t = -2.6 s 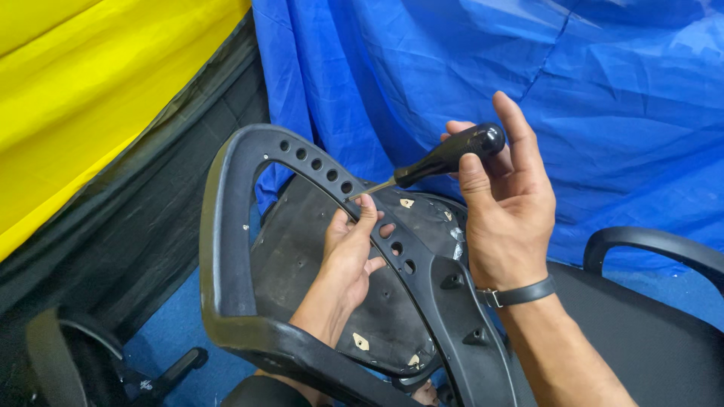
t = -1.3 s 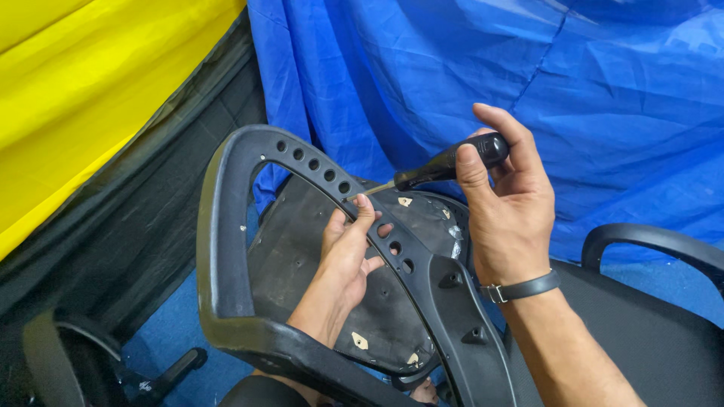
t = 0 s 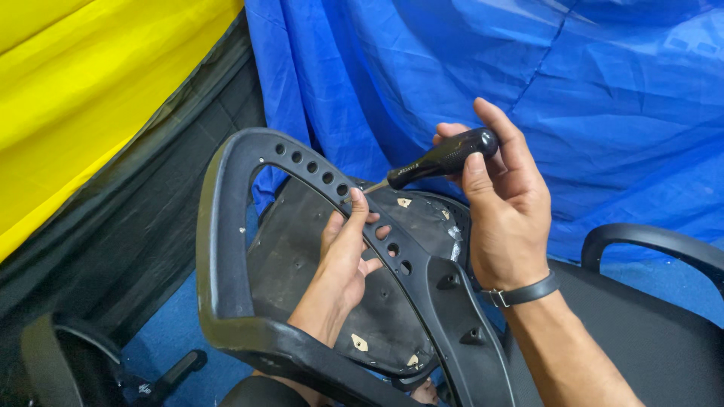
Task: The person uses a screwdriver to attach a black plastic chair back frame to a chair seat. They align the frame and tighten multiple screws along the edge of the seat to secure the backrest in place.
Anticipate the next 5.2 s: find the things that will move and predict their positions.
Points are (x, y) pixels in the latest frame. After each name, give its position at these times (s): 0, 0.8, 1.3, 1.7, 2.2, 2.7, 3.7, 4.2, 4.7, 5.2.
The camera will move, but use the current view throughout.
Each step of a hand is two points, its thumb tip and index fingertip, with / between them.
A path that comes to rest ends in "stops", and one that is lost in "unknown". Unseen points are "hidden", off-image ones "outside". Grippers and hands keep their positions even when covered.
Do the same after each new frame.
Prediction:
black-handled screwdriver: (430, 165) (435, 168) (434, 162) (434, 162) (436, 165) (440, 167) (444, 171) (445, 171) (440, 167) (438, 161)
left hand: (358, 192)/(368, 204) (370, 196)/(371, 202) (356, 206)/(367, 198) (353, 204)/(368, 198) (356, 206)/(370, 200) (355, 204)/(371, 199) (351, 202)/(371, 201) stops
right hand: (467, 158)/(481, 105) (446, 155)/(481, 100) (449, 156)/(496, 94) (448, 156)/(491, 100) (447, 158)/(490, 98) (460, 155)/(503, 101) (468, 158)/(507, 109) (469, 156)/(508, 110) (474, 153)/(506, 103) (473, 154)/(510, 100)

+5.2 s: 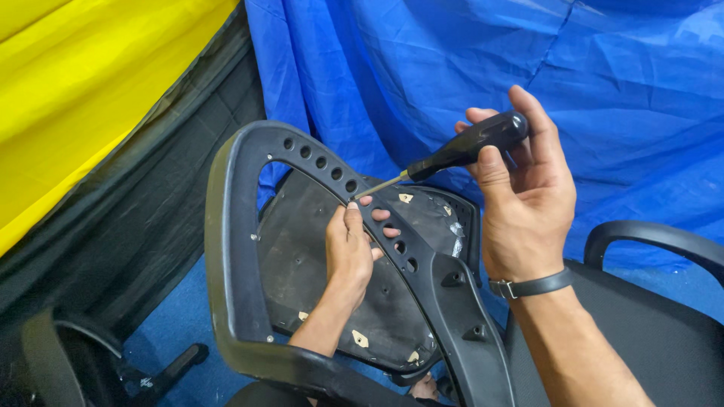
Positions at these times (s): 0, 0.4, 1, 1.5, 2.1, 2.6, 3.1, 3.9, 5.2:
black plastic chair back frame: (344, 191) (343, 192) (346, 191) (349, 191) (348, 193) (346, 195) (326, 210) (323, 224) (332, 225)
black-handled screwdriver: (443, 158) (442, 157) (443, 152) (444, 151) (450, 161) (454, 160) (469, 166) (479, 232) (444, 261)
left hand: (351, 204)/(371, 200) (351, 203)/(371, 200) (353, 204)/(372, 200) (357, 203)/(375, 200) (355, 204)/(375, 203) (353, 206)/(373, 204) (334, 218)/(354, 216) (331, 232)/(348, 231) (338, 233)/(354, 235)
right hand: (480, 151)/(518, 96) (474, 147)/(521, 85) (477, 140)/(517, 83) (463, 135)/(517, 75) (475, 143)/(521, 92) (485, 138)/(530, 94) (513, 145)/(545, 122) (502, 229)/(522, 231) (450, 290)/(460, 285)

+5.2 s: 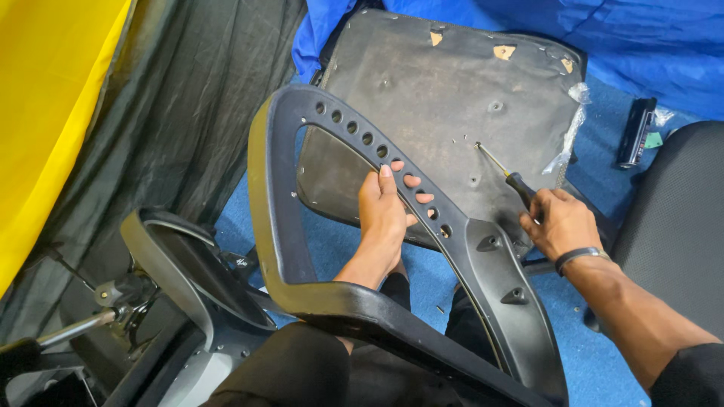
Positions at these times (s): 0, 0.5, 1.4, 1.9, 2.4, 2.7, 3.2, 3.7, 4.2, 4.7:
black plastic chair back frame: (376, 157) (370, 155) (369, 154) (370, 149) (377, 122) (383, 118) (380, 122) (382, 124) stops
black-handled screwdriver: (517, 183) (506, 181) (494, 194) (497, 196) (511, 189) (506, 193) (507, 187) (507, 194) (528, 200) (555, 191)
left hand: (384, 168)/(403, 167) (379, 165)/(399, 164) (377, 164)/(397, 165) (379, 161)/(398, 162) (383, 134)/(399, 136) (388, 131)/(402, 133) stops
right hand: (523, 217)/(536, 211) (507, 214)/(521, 190) (494, 208)/(506, 197) (496, 202)/(496, 213) (501, 161)/(499, 186) (488, 170)/(492, 145) (489, 146)/(482, 149) (488, 136)/(475, 151) (486, 137)/(478, 150) (544, 123)/(557, 130)

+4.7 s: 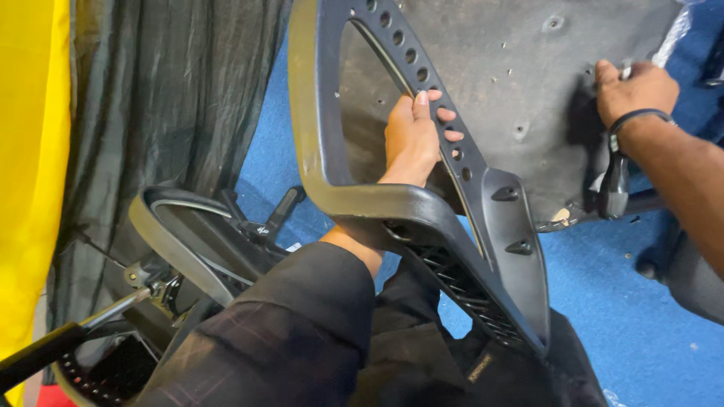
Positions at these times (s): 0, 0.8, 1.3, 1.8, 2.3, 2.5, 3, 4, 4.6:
black plastic chair back frame: (415, 80) (412, 85) (419, 70) (436, 102) (437, 117) (439, 121) (488, 81) (513, 1) (532, 2)
black-handled screwdriver: (618, 153) (566, 128) (614, 133) (702, 196) (615, 218) (607, 183) (643, 107) (647, 78) (677, 80)
left hand: (421, 94)/(438, 96) (419, 98)/(437, 100) (430, 84)/(451, 85) (449, 118)/(472, 117) (448, 131)/(471, 128) (452, 135)/(473, 130) (502, 102)/(523, 98) (547, 12)/(551, 13) (548, 13)/(537, 50)
right hand: (606, 69)/(621, 77) (529, 77)/(533, 76) (628, 84)/(618, 73) (687, 113)/(656, 103) (585, 145)/(555, 160) (611, 125)/(579, 151) (594, 109)/(595, 112) (601, 76)/(617, 114) (626, 76)/(639, 112)

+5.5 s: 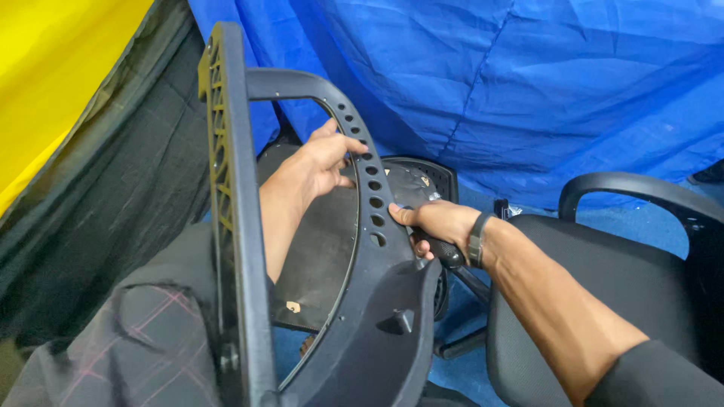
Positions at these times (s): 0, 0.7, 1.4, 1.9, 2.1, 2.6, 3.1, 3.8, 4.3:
black plastic chair back frame: (366, 179) (378, 289) (384, 302) (372, 299) (362, 311) (360, 310) (358, 317) (346, 325) (352, 321)
black-handled screwdriver: (436, 243) (430, 246) (428, 246) (415, 237) (403, 239) (425, 230) (439, 172) (459, 146) (457, 143)
left hand: (363, 152)/(360, 122) (402, 250)/(375, 221) (402, 286)/(417, 259) (395, 222)/(388, 230) (341, 181)/(368, 204) (332, 176)/(348, 171) (319, 188)/(344, 186) (309, 188)/(337, 188) (315, 177)/(342, 181)
right hand: (389, 209)/(396, 234) (404, 216)/(407, 242) (408, 240)/(413, 249) (398, 228)/(400, 232) (381, 233)/(388, 242) (412, 220)/(415, 219) (452, 186)/(459, 171) (491, 124)/(536, 85) (491, 121)/(540, 82)

